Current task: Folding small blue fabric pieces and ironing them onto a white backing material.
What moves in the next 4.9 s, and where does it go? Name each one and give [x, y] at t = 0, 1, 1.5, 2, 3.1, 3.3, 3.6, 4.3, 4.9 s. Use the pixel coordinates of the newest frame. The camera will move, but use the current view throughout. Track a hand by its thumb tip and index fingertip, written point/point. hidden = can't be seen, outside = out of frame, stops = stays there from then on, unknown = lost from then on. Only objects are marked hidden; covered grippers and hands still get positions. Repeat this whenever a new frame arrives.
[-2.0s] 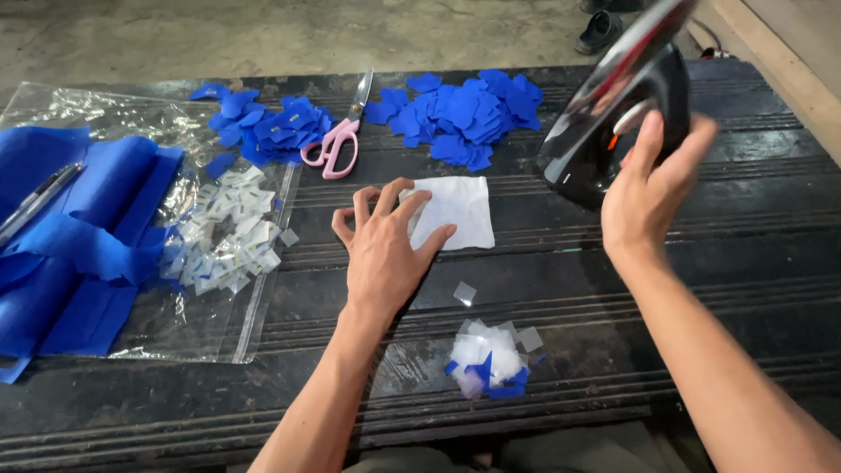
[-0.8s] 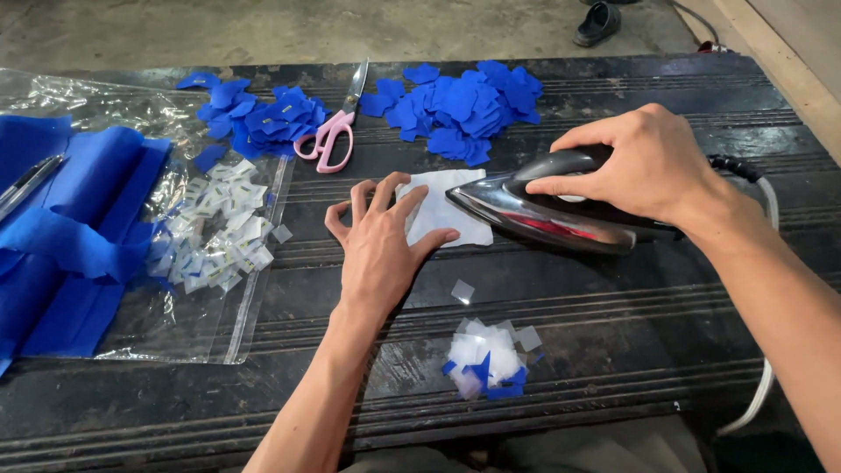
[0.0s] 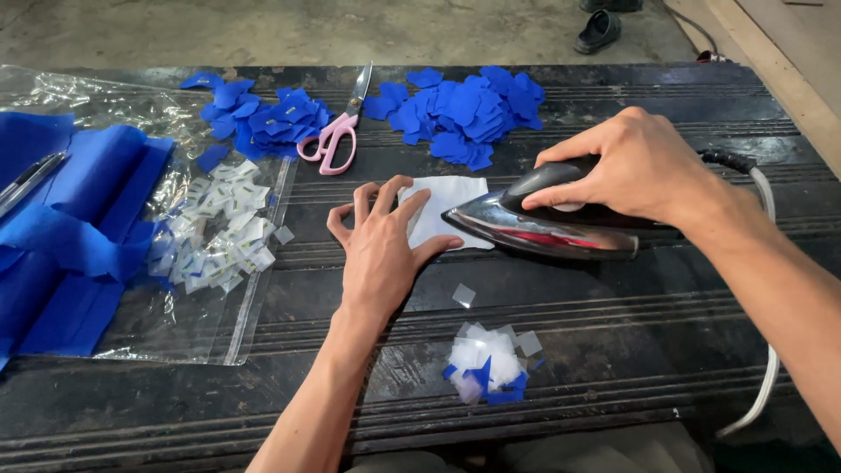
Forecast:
black and chrome iron: [552, 214] [544, 219] [547, 219] [546, 218] [621, 110] [629, 111] [627, 110] [622, 119] [622, 119]
white cloth square: [448, 213] [448, 213] [448, 213] [448, 213] [448, 213] [448, 213] [448, 213] [466, 216] [451, 214]
left hand: [461, 239]/[432, 200] [461, 239]/[429, 199] [460, 240]/[429, 200] [460, 240]/[430, 201] [461, 240]/[428, 199] [459, 240]/[428, 199] [462, 238]/[429, 200] [467, 246]/[439, 210] [476, 264]/[443, 208]
right hand: [534, 205]/[540, 172] [532, 214]/[539, 173] [538, 216]/[542, 175] [535, 207]/[544, 172] [656, 99]/[658, 116] [658, 109]/[661, 124] [655, 108]/[658, 123] [501, 201]/[503, 188] [474, 214]/[479, 207]

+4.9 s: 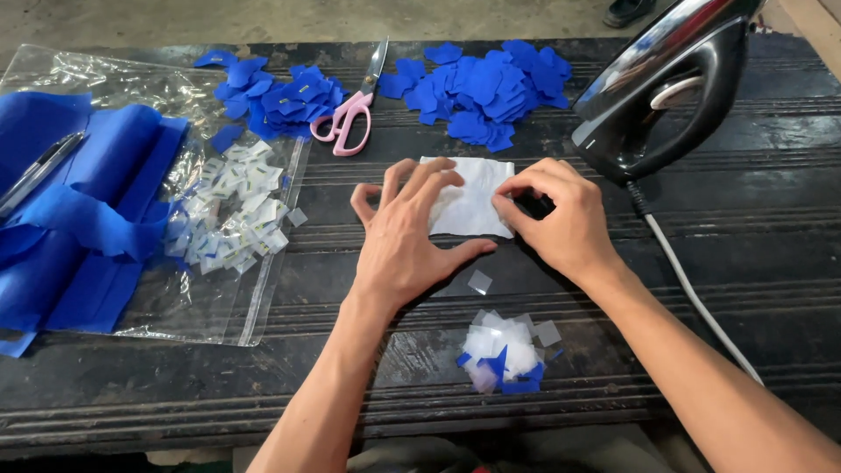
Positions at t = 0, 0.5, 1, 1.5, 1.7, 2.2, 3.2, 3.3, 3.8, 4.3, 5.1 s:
white cloth square: [469, 197] [465, 195] [458, 178] [415, 165] [408, 156] [393, 147] [384, 147] stops
left hand: [494, 250]/[461, 191] [476, 236]/[469, 225] [448, 188]/[444, 187] [451, 184]/[425, 171] [447, 181]/[421, 182] [442, 175]/[404, 168] [463, 218]/[453, 193] stops
right hand: [493, 198]/[498, 191] [500, 188]/[499, 188] [513, 179]/[508, 179] [483, 209]/[484, 205] [483, 206]/[483, 204] [484, 206]/[480, 206] [470, 208]/[468, 192] [470, 209]/[469, 193] [472, 206]/[470, 202] [471, 204]/[473, 203] [471, 188]/[473, 189]

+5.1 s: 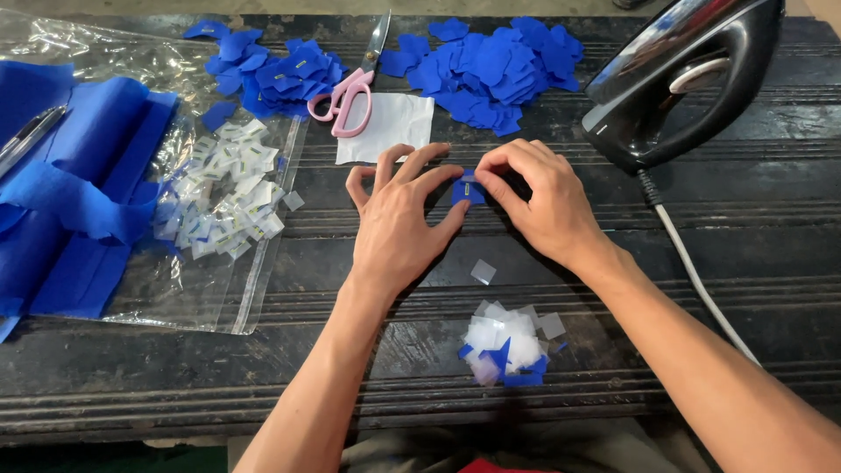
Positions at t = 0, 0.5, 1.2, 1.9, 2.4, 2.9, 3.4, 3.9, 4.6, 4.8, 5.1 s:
small blue fabric piece with label: [467, 191] [468, 188] [454, 165] [453, 164] [459, 169] stops
clear film square: [470, 177] [485, 255] hidden hidden hidden hidden hidden hidden hidden hidden hidden
clear film square: [484, 272] [484, 272] [483, 270] [488, 301] stops
left hand: [464, 208]/[458, 178] [461, 203]/[457, 185] [453, 177]/[450, 161] [452, 175]/[447, 158] [461, 185]/[461, 155] [454, 183]/[438, 136] [449, 182]/[436, 137] [448, 176]/[437, 141] [447, 171]/[434, 142] [451, 180]/[434, 140] [439, 170]/[438, 145]
right hand: [477, 172]/[479, 173] [490, 245]/[493, 237] [481, 310]/[485, 265] [506, 188]/[501, 190] [470, 163]/[467, 133] [459, 173]/[470, 144] [452, 181]/[461, 152] [454, 178]/[461, 152] [463, 169]/[466, 148] stops

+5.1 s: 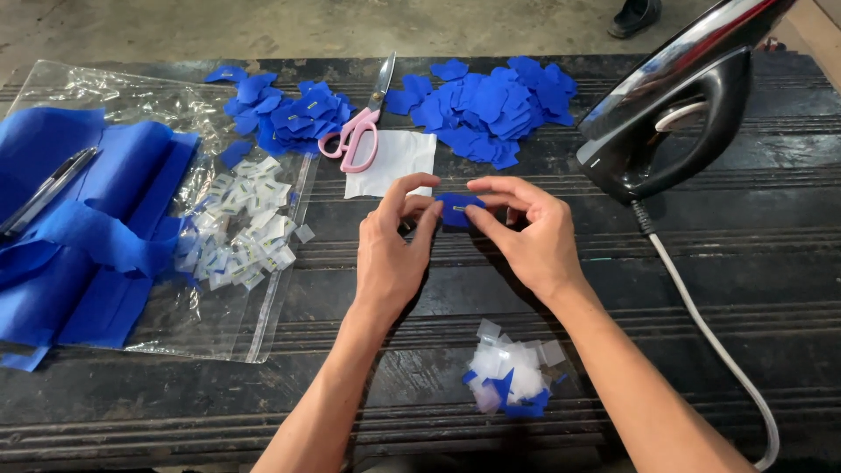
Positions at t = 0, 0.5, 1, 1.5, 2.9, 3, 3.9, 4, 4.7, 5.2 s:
small blue fabric piece with label: [459, 209] [460, 209] [459, 208] [449, 193] hidden hidden hidden hidden hidden hidden
small blue fabric piece: hidden hidden hidden hidden hidden hidden hidden [259, 90] [473, 195] [479, 195]
left hand: [440, 207]/[440, 185] [456, 213]/[446, 213] [446, 207]/[446, 213] [435, 193]/[436, 187] [252, 112]/[275, 114] [259, 108]/[271, 106] [256, 105]/[262, 102] [250, 98]/[247, 77] [455, 207]/[465, 154] [445, 175]/[429, 157]
right hand: [463, 210]/[466, 186] [463, 210]/[465, 185] [466, 206]/[471, 186] [498, 193]/[483, 178] [493, 199]/[477, 190] [492, 199]/[476, 191] [490, 200]/[475, 192] [491, 199]/[475, 191] [478, 195]/[479, 175] [494, 189]/[485, 181]

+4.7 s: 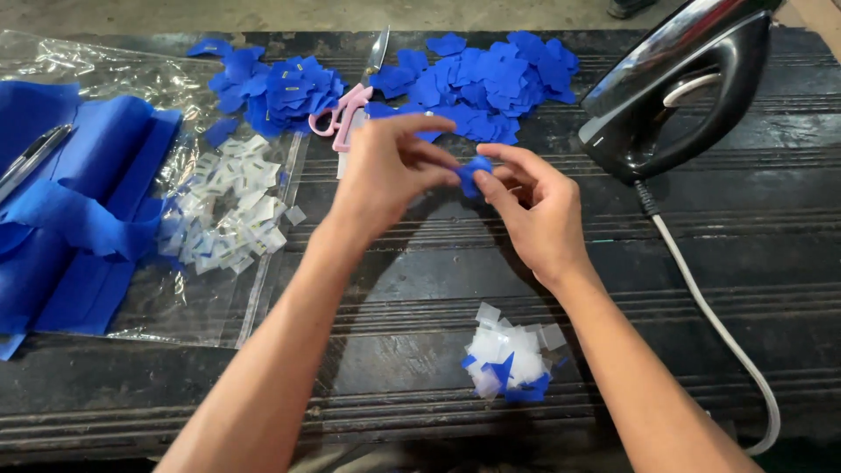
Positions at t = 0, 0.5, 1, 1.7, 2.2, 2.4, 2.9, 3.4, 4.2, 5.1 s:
small blue fabric piece: [473, 175] [479, 174] [480, 177] [477, 177] [479, 174] [483, 173] [498, 168] [493, 170] [480, 169] [466, 195]
small blue fabric piece: [379, 163] [379, 163] [379, 163] [379, 163] [379, 163] [379, 163] [387, 161] [393, 159] [409, 101] [409, 101]
small blue fabric piece: [427, 127] [427, 127] [449, 119] hidden hidden hidden hidden hidden hidden hidden
left hand: [454, 187]/[465, 131] [443, 155]/[426, 137] [459, 118]/[457, 120] [452, 117]/[451, 101] [478, 127]/[480, 124] [478, 115]/[480, 113] [457, 139]/[461, 130] [396, 160]/[386, 164] [439, 141]/[434, 136] [465, 208]/[460, 201]
right hand: [478, 174]/[479, 153] [495, 168]/[485, 160] [497, 173]/[486, 162] [495, 172]/[484, 166] [499, 170]/[487, 161] [503, 168]/[492, 158] [517, 165]/[506, 156] [513, 166]/[501, 155] [502, 172]/[487, 163] [480, 185]/[480, 183]

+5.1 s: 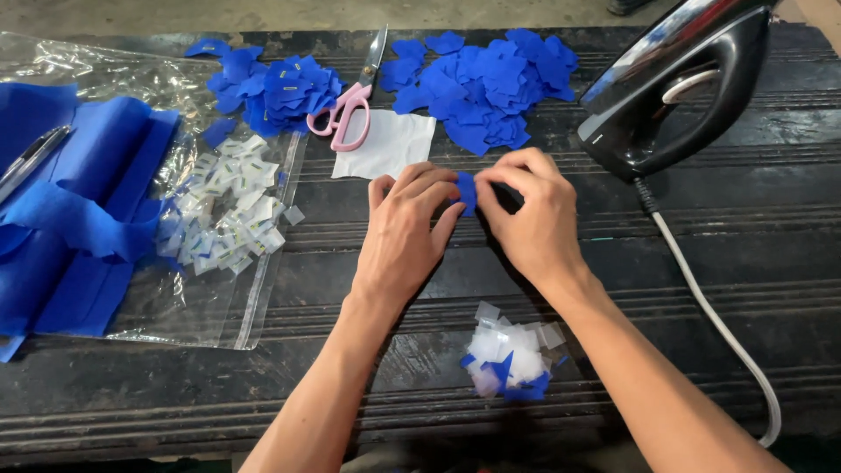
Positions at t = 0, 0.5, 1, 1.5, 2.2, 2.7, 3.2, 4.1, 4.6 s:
left hand: [464, 205]/[459, 199] [464, 205]/[459, 202] [462, 202]/[462, 196] [460, 205]/[458, 193] [315, 196]/[317, 195] [262, 216]/[260, 215] [251, 198]/[252, 196] [462, 185]/[458, 175] [462, 193]/[465, 182]
right hand: [478, 183]/[478, 181] [484, 151]/[475, 142] [493, 163]/[480, 158] [476, 198]/[475, 190] [479, 192]/[476, 187] [482, 192]/[477, 187] [485, 190]/[479, 185] [463, 204]/[477, 183] [468, 204]/[475, 196]

